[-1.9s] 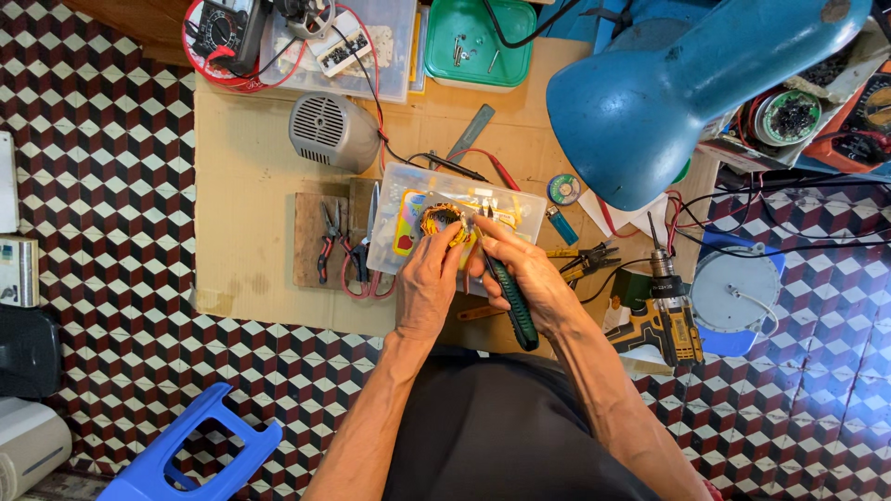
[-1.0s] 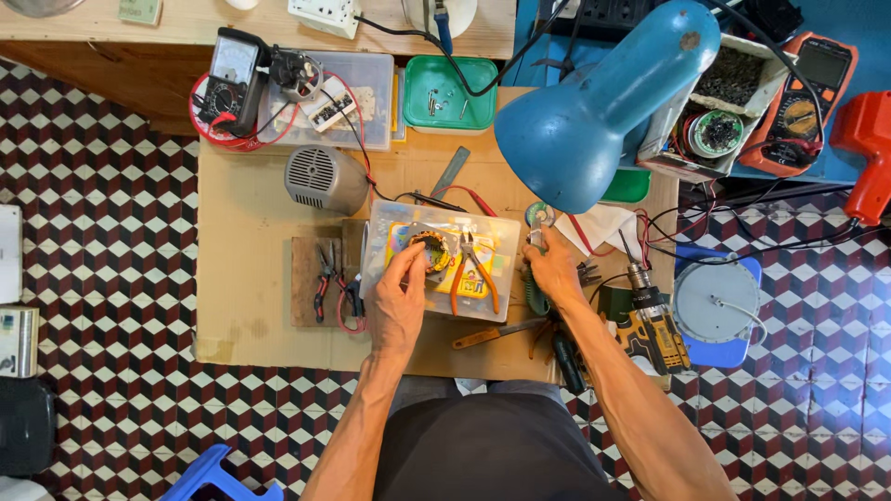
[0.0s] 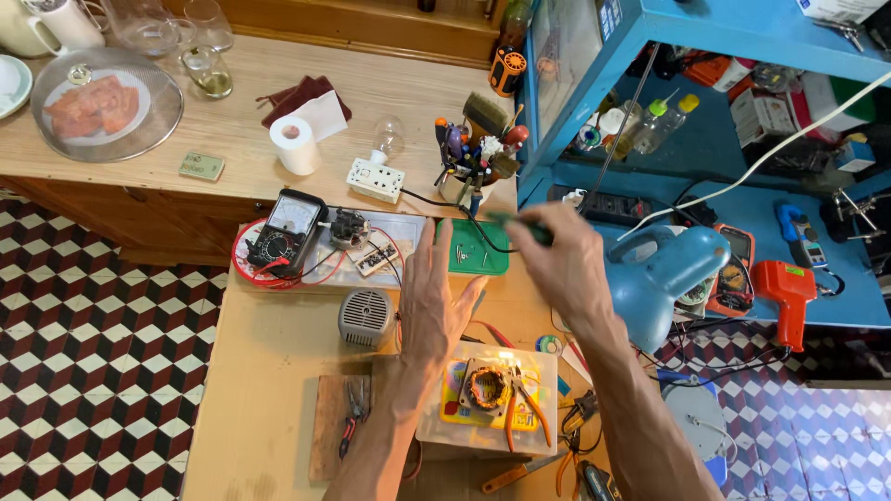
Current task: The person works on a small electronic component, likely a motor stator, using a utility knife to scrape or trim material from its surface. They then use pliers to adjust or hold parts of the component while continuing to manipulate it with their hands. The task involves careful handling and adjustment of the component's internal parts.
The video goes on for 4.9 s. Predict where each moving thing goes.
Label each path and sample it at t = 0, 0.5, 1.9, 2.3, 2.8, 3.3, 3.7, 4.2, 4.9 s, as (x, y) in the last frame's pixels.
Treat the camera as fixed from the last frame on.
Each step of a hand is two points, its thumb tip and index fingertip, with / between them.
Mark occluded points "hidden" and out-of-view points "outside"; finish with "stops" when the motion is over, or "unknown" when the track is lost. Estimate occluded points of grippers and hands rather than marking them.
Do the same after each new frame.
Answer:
green utility knife: (529, 228) (475, 145) (473, 125) stops
blue desk lamp: (660, 278) (660, 278) (717, 260) (719, 276) (754, 252) (738, 263) (727, 304) (735, 305) (735, 305)
left hand: (480, 282)/(447, 229) (473, 337)/(437, 292) (709, 272)/(683, 219) (719, 291)/(682, 239) (773, 264)/(704, 198) (771, 275)/(698, 204) (763, 310)/(676, 232) (498, 280)/(492, 264) (343, 363)/(359, 362)
right hand: (509, 226)/(519, 218) (478, 114)/(487, 133) (623, 298)/(648, 267) (607, 272)/(639, 238) (714, 272)/(664, 222) (770, 280)/(682, 205) (728, 291)/(648, 236) (699, 357)/(688, 336) (606, 377)/(575, 380)

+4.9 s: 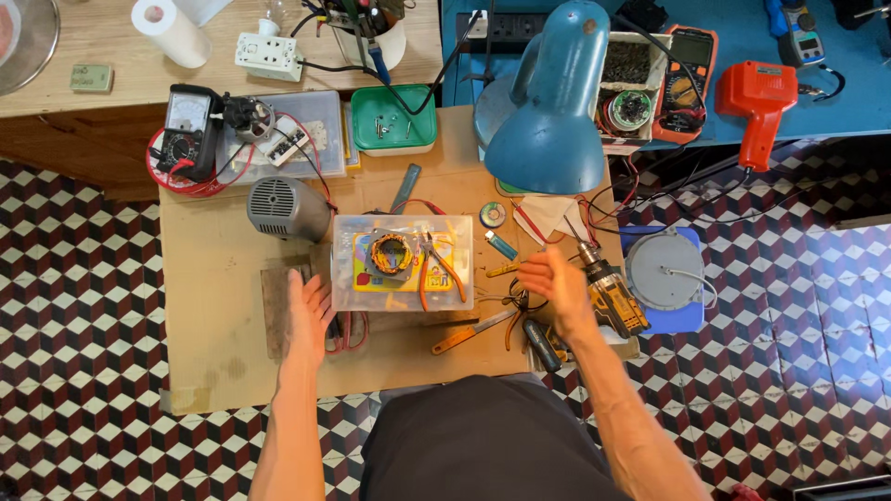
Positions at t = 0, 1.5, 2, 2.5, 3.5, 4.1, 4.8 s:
blue desk lamp: (553, 111) (553, 111) (553, 111) (553, 111) (553, 111) (590, 120) (571, 101)
clear plastic box with yellow label: (402, 263) (402, 263) (402, 263) (402, 263) (470, 256) (464, 276) (466, 264)
red and black needle-nose pliers: hidden (319, 335) (317, 334) (314, 339) (290, 317) stops
small wooden block: (284, 309) (306, 318) (300, 321) (297, 333) (275, 321) stops
left hand: (291, 276)/(320, 276) (340, 274)/(332, 277) (337, 278)/(338, 276) (347, 278)/(354, 278) (410, 241)/(401, 234) (618, 153)/(531, 44) (572, 127)/(523, 1)
right hand: (554, 245)/(530, 256) (494, 331)/(504, 321) (501, 323)/(512, 324) (501, 326)/(524, 326) (547, 255)/(546, 238) (527, 244)/(535, 218) (526, 256)/(534, 227)

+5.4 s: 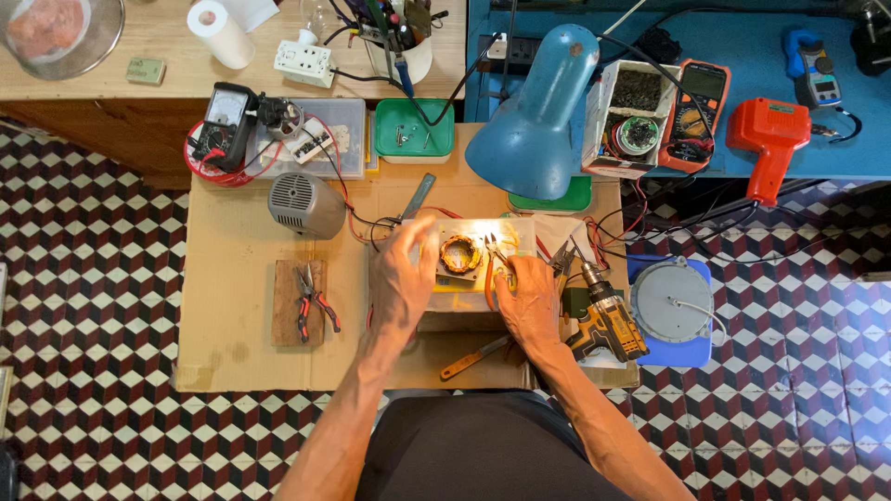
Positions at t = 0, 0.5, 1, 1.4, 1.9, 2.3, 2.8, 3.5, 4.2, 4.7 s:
orange-handled cutting pliers: (497, 266) (485, 269) (545, 297) (546, 294) (547, 290) stops
left hand: (434, 231)/(428, 215) (424, 265)/(424, 250) (398, 274)/(398, 252) (380, 260)/(390, 257) (389, 266)/(380, 255) (453, 260)/(449, 252) (454, 261)/(452, 254) (454, 264)/(451, 254) (452, 261)/(450, 259) (452, 257)/(451, 257)
right hand: (499, 277)/(509, 261) (505, 277)/(506, 267) (556, 299)/(562, 290) (526, 255)/(519, 247) (528, 260)/(540, 250) (464, 254)/(466, 253) (464, 249)/(464, 250) (466, 244)/(468, 249) (466, 259)/(467, 264) (471, 261)/(471, 258)

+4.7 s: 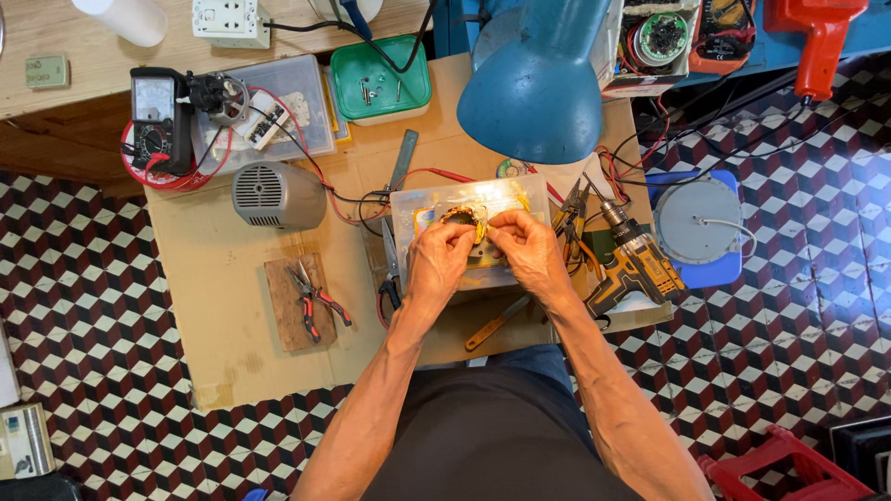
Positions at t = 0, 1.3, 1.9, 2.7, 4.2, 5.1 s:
motor stator with copper windings: (464, 227) (467, 223) (467, 223) (467, 223) (455, 240) (472, 245)
left hand: (471, 232)/(470, 231) (395, 230)/(375, 213) (432, 227)/(411, 205) (440, 221)/(428, 202) (454, 267)/(454, 210) (469, 238)/(467, 218)
right hand: (492, 233)/(491, 229) (543, 202)/(545, 203) (587, 100)/(590, 96) (606, 89)/(603, 78) (491, 262)/(485, 241) (495, 232)/(499, 217)

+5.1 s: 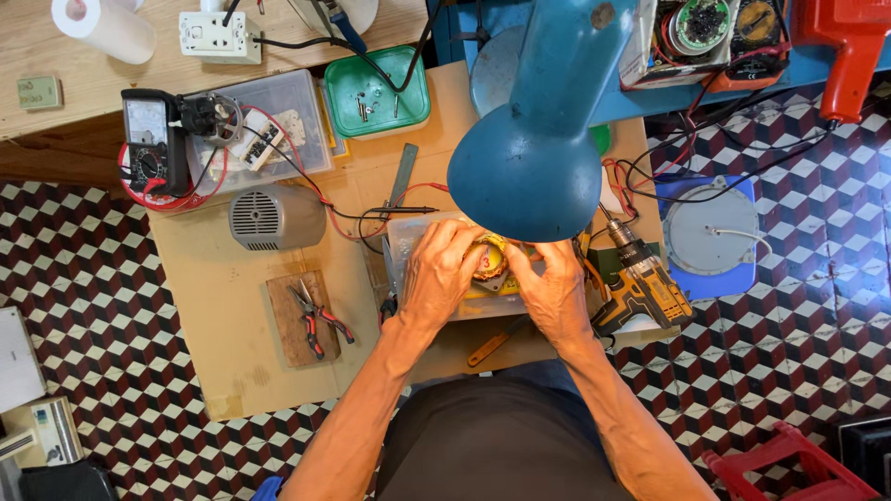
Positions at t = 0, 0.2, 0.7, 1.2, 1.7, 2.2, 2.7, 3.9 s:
right hand: (513, 248)/(516, 231) (503, 252)/(506, 235) (504, 245)/(508, 236) (504, 238)/(506, 236) (505, 251)/(505, 241) (508, 245)/(512, 247) (512, 250)/(517, 241) (509, 251)/(508, 252)

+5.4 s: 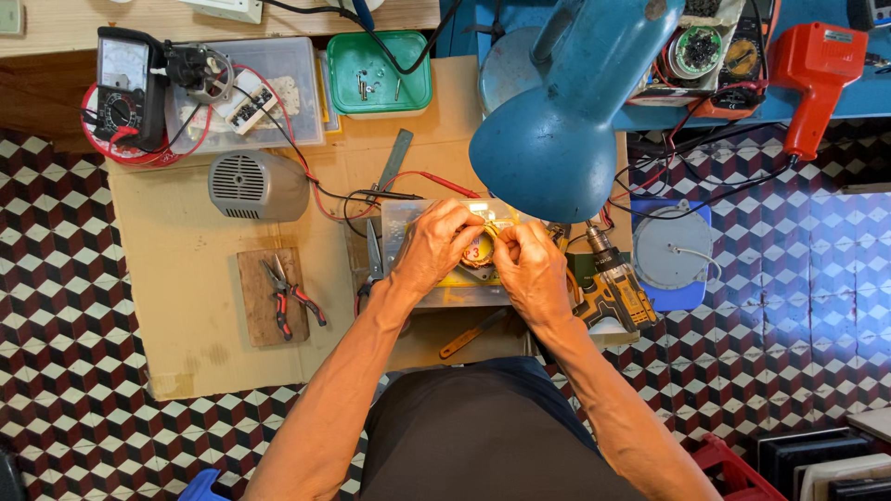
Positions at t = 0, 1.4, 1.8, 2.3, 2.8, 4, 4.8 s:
small yellow insulation sleeve: (493, 230) (607, 94) stops
small yellow insulation sleeve: hidden hidden (498, 222) (493, 223) (492, 225) (598, 128) (591, 93)
right hand: (498, 241)/(504, 241) (607, 125)/(602, 119) (507, 234)/(506, 227) (500, 227)/(500, 223) (502, 226)/(499, 226) (593, 139)/(583, 142) (503, 233)/(501, 226)

